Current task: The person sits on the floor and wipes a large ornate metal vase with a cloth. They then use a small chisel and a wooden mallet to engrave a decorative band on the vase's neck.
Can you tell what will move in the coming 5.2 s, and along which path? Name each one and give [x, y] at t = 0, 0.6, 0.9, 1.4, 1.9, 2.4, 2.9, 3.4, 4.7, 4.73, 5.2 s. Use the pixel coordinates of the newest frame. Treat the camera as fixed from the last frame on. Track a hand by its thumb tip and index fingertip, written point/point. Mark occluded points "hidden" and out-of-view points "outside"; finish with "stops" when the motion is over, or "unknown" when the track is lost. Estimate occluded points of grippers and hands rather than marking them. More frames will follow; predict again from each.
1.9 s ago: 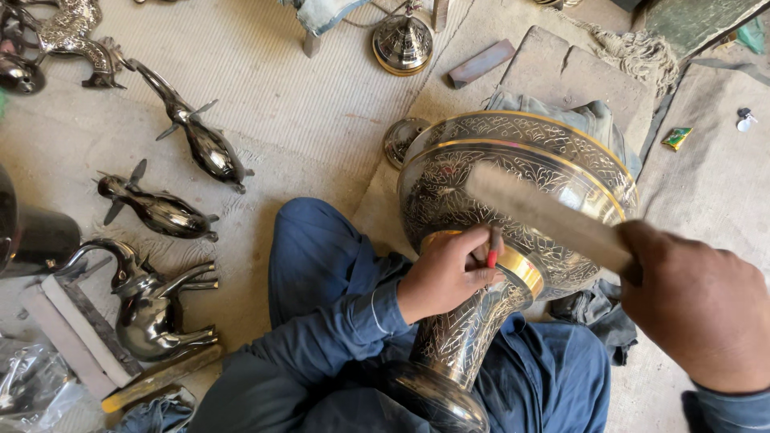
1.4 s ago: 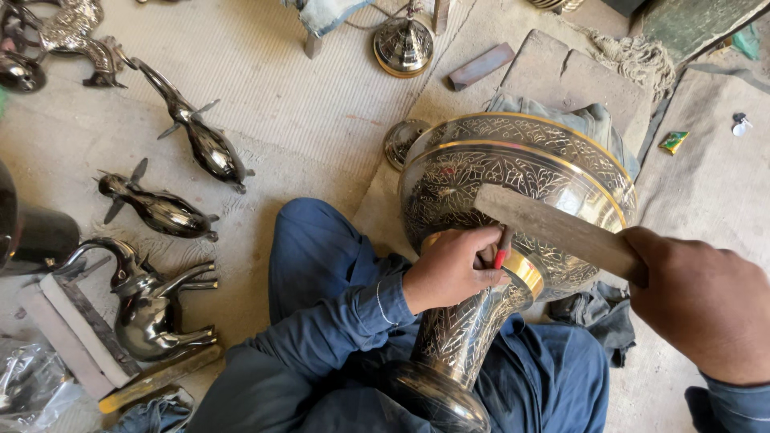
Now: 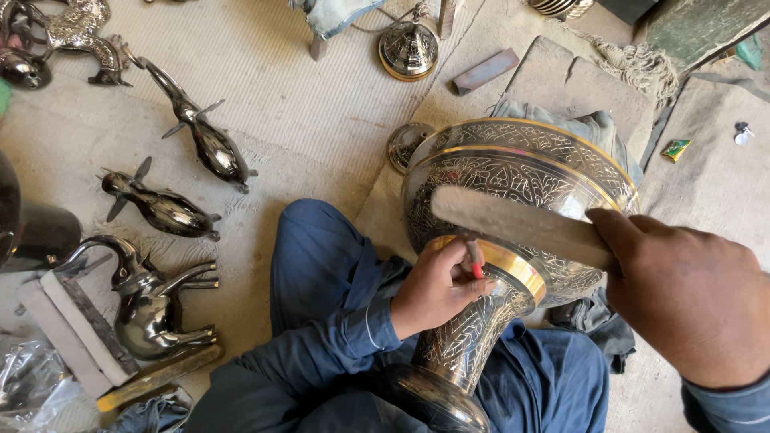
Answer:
small chisel with red grip: [476, 263] [464, 286] [465, 281] [467, 273] [470, 264] [519, 266] [539, 312] [487, 266] [471, 286] [470, 287] [482, 281]
flat wooden mallet stick: [547, 235] [542, 288] [541, 296] [543, 294] [548, 247] [594, 263] [617, 354] [597, 297] [550, 271] [545, 270] [533, 298]
left hand: [493, 287]/[475, 272] [482, 294]/[467, 283] [482, 296]/[478, 283] [482, 288]/[473, 267] [489, 285]/[471, 267] [512, 290]/[514, 266] [511, 323]/[542, 309] [499, 295]/[501, 258] [488, 300]/[469, 285] [487, 301]/[468, 286] [484, 305]/[475, 289]
right hand: [619, 261]/[597, 224] [587, 297]/[584, 246] [589, 309]/[584, 254] [596, 309]/[600, 263] [623, 273]/[612, 232] [635, 303]/[640, 273] [573, 358]/[595, 361] [573, 338]/[605, 309] [622, 305]/[565, 241] [620, 309]/[563, 243] [611, 336]/[566, 282]

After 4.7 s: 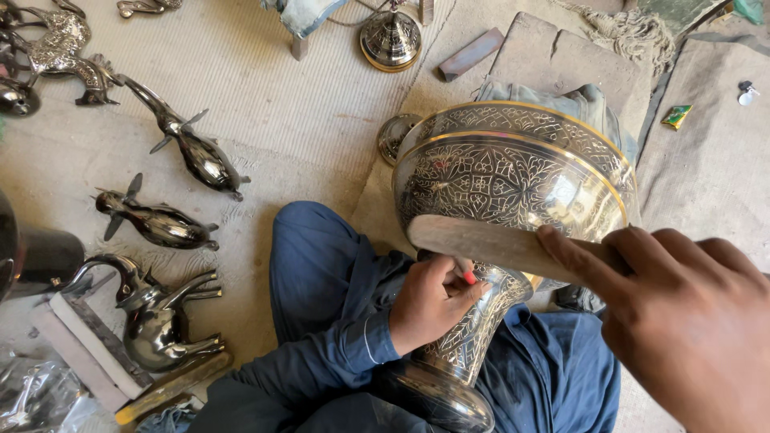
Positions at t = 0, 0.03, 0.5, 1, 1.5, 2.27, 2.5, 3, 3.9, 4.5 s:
small chisel with red grip: [468, 274] [467, 276] [478, 269] [490, 261] [530, 271] [495, 250] [495, 249] [482, 253] [480, 265] [522, 268]
flat wooden mallet stick: [541, 254] [536, 253] [526, 282] [567, 251] [621, 293] [591, 260] [578, 236] [564, 203] [560, 251] [623, 239]
left hand: [486, 287]/[466, 273] [485, 289]/[465, 275] [483, 293]/[473, 277] [501, 287]/[488, 269] [518, 296]/[521, 277] [501, 278]/[497, 240] [500, 276]/[496, 248] [496, 278]/[484, 252] [495, 284]/[482, 253] [513, 295]/[521, 264]
right hand: [617, 282]/[553, 222] [616, 287]/[551, 225] [609, 315]/[558, 264] [655, 286]/[613, 246] [648, 346]/[667, 298] [604, 307]/[631, 267] [629, 263]/[620, 221] [629, 234]/[598, 185] [632, 271]/[592, 227] [650, 299]/[651, 248]

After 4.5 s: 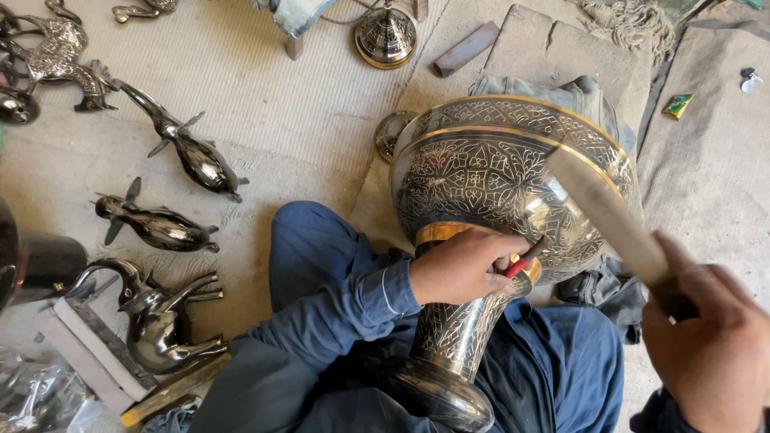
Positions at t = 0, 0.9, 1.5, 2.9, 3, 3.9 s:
large engraved metal vase: [499, 216] [499, 216] [499, 216] [497, 217] [498, 216] [488, 232]
small chisel with red grip: [521, 262] [537, 286] [548, 280] [456, 307] [442, 318] [424, 291]
flat wooden mallet stick: [622, 231] [626, 302] [629, 330] [562, 331] [552, 333] [537, 313]
left hand: [513, 290]/[520, 258] [516, 311]/[533, 288] [521, 306]/[557, 278] [465, 314]/[464, 295] [452, 331]/[445, 318] [435, 313]/[431, 293]
right hand: [650, 291]/[651, 240] [607, 343]/[641, 311] [571, 343]/[611, 333] [511, 350]/[531, 342] [504, 350]/[523, 341] [496, 339]/[525, 319]

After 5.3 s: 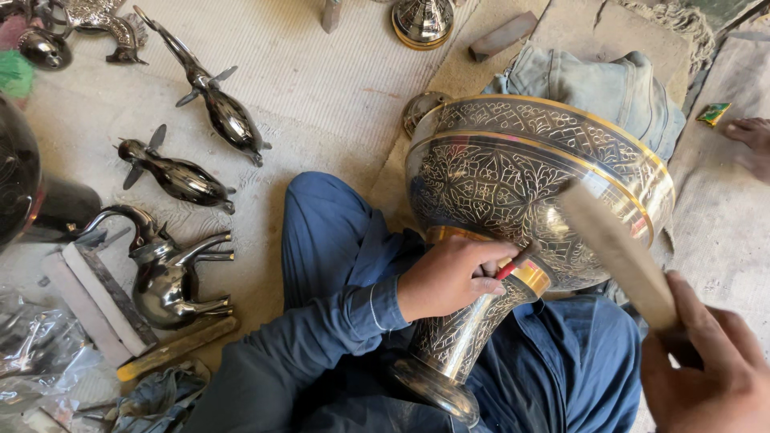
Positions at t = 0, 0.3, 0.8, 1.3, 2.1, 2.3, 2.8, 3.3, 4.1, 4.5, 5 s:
small chisel with red grip: [511, 266] [529, 295] [528, 313] [510, 271] [477, 253] [478, 252] [488, 252] [499, 264] [472, 262] [477, 274] [455, 238]
flat wooden mallet stick: [628, 271] [613, 317] [600, 344] [610, 279] [563, 223] [568, 214] [570, 237] [582, 247] [543, 224] [545, 257] [603, 263]
left hand: [501, 292]/[519, 255] [504, 316]/[542, 289] [496, 322]/[546, 310] [499, 296]/[522, 260] [486, 279]/[481, 247] [489, 279]/[486, 247] [494, 280]/[495, 248] [495, 292]/[505, 248] [486, 289]/[472, 269] [489, 296]/[479, 275] [477, 266]/[467, 242]
right hand: [648, 335]/[658, 282] [624, 371]/[652, 334] [609, 377]/[637, 363] [638, 340]/[664, 292] [630, 261]/[593, 213] [635, 258]/[605, 211] [640, 280]/[613, 229] [644, 295]/[631, 240] [618, 261]/[580, 218] [629, 280]/[581, 233] [594, 321]/[636, 274]

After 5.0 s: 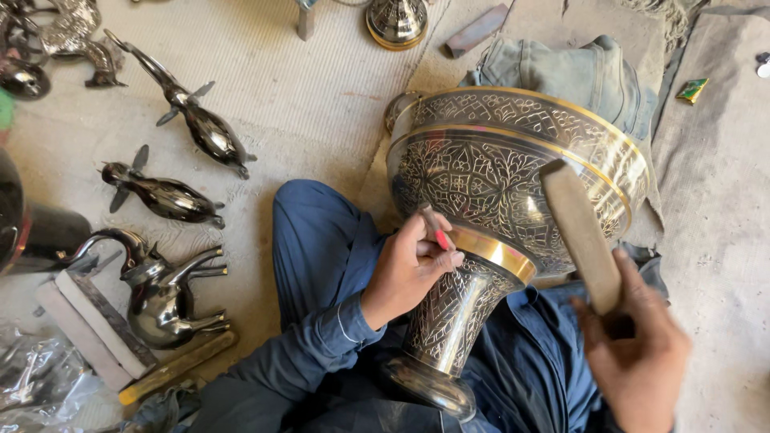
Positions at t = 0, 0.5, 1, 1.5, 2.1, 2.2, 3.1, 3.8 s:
small chisel with red grip: [439, 235] [477, 257] [481, 254] [480, 259] [503, 261] [522, 268] [523, 267] [536, 293]
flat wooden mallet stick: [586, 247] [567, 274] [565, 262] [569, 272] [589, 281] [606, 280] [591, 291] [589, 322]
left hand: [463, 260]/[452, 237] [488, 275]/[481, 244] [492, 274]/[495, 241] [490, 275]/[486, 242] [503, 280]/[519, 243] [511, 285]/[536, 255] [513, 287]/[540, 259] [508, 305]/[560, 291]
right hand: [582, 304]/[618, 255] [563, 321]/[601, 279] [585, 317]/[606, 269] [595, 324]/[610, 274] [633, 341]/[640, 285] [625, 351]/[649, 299] [606, 351]/[637, 311] [561, 349]/[609, 336]

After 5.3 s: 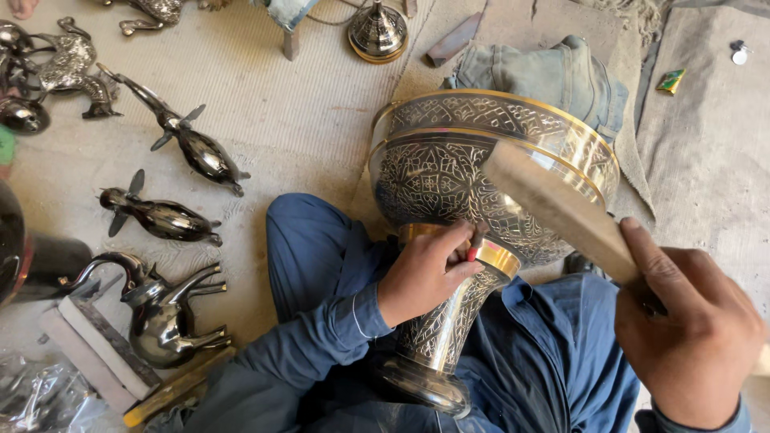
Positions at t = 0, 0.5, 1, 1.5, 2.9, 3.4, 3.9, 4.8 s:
small chisel with red grip: [474, 248] [458, 253] [462, 266] [467, 259] [511, 269] [506, 263] [463, 253] [482, 255]
flat wooden mallet stick: [577, 225] [556, 235] [527, 264] [543, 258] [597, 285] [618, 282] [568, 225] [587, 245]
left hand: [481, 267]/[473, 246] [473, 268]/[460, 251] [475, 276]/[465, 261] [480, 272]/[474, 256] [499, 287]/[529, 255] [496, 282]/[518, 248] [472, 273]/[464, 249] [485, 277]/[487, 244]
right hand: [630, 276]/[616, 230] [630, 280]/[592, 230] [611, 296]/[571, 255] [630, 296]/[587, 253] [577, 329]/[618, 301] [596, 330]/[630, 292] [630, 285]/[611, 231] [639, 303]/[631, 253]

